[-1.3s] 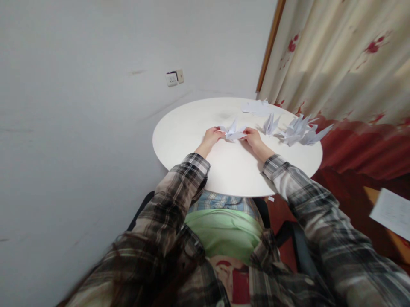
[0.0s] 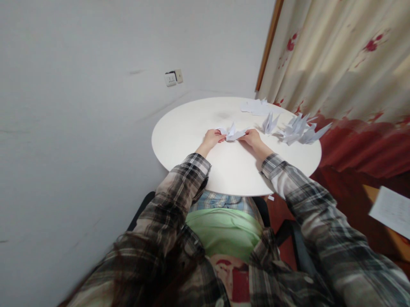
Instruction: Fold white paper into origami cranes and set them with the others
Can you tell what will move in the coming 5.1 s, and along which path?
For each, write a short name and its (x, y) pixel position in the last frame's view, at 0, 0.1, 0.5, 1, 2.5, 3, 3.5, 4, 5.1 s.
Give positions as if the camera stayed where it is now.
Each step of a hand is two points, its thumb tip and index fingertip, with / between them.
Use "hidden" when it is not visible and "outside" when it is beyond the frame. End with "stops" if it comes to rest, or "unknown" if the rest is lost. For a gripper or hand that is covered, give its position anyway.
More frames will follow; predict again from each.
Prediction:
white origami paper crane: (232, 134) (232, 134) (233, 134) (231, 133) (265, 130) stops
left hand: (227, 136)/(224, 137) (227, 136)/(225, 137) (233, 145)/(229, 138) (228, 141)/(228, 135) (221, 146)/(221, 136) (221, 141)/(220, 132) (223, 140)/(221, 133) stops

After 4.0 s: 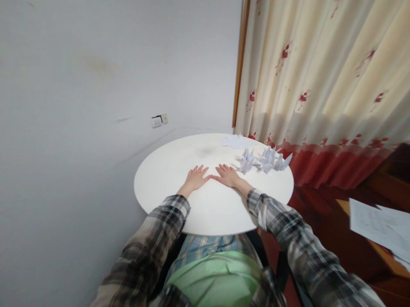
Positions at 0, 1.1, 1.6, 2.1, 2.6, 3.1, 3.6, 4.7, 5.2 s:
white origami paper crane: (245, 163) (245, 163) (245, 163) (245, 163) (245, 163) (245, 163) (245, 163) (245, 163) (236, 163)
right hand: (211, 176)/(215, 168) (211, 175)/(216, 168) (212, 176)/(216, 168) (211, 176)/(216, 168) (211, 176)/(216, 168) (211, 176)/(216, 168) (210, 176)/(215, 168) (223, 165)/(219, 159) (243, 153)/(242, 150)

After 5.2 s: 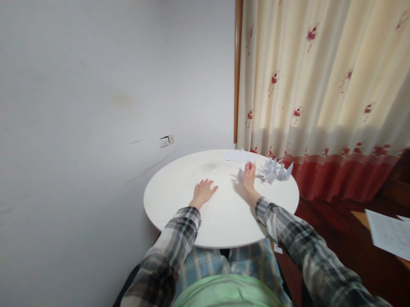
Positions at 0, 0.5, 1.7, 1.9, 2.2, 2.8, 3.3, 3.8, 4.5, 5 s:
white origami paper crane: (242, 175) (215, 178) (219, 175) (218, 176) (218, 176) (216, 176) (216, 177) (217, 176) (214, 183) (219, 175)
left hand: (217, 186)/(213, 182) (215, 184)/(211, 172) (218, 180)/(219, 179) (218, 181)/(218, 180) (216, 182)/(216, 181) (213, 177)/(212, 177) (210, 177)/(209, 176) (214, 176)/(212, 176) (211, 173)/(209, 173) (217, 177)/(216, 178)

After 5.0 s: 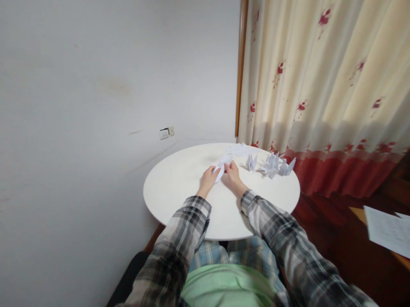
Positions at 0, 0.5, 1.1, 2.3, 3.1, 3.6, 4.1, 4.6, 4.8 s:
white origami paper crane: (222, 167) (220, 171) (218, 169) (218, 170) (219, 169) (219, 167) (214, 166) stops
right hand: (224, 165)/(226, 164) (222, 167)/(225, 168) (220, 165)/(220, 168) (219, 169)/(222, 171) (219, 169)/(222, 171) (219, 165)/(223, 170) (215, 170)/(218, 172) (215, 176)/(219, 174) (214, 176)/(218, 174)

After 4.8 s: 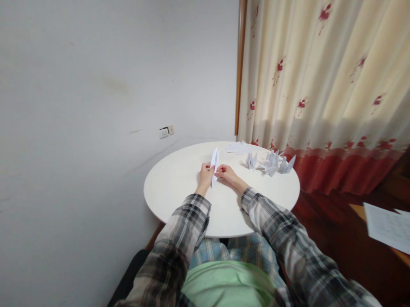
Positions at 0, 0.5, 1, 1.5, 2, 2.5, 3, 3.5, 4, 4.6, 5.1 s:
white origami paper crane: (215, 165) (217, 165) (222, 161) (223, 161) (215, 168) stops
right hand: (214, 174)/(218, 172) (214, 168)/(220, 172) (223, 165)/(225, 164) (224, 164)/(226, 164) (216, 170)/(220, 168) (219, 167)/(223, 166) (220, 168)/(224, 166) (221, 168)/(223, 166) (216, 169)/(221, 168) stops

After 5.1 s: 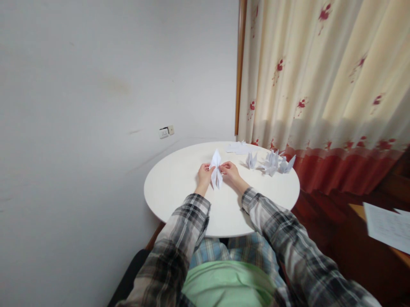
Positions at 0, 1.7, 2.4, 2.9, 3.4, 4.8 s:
left hand: (214, 167)/(210, 166) (214, 168)/(215, 164) (220, 164)/(219, 166) (216, 167)/(217, 166) stops

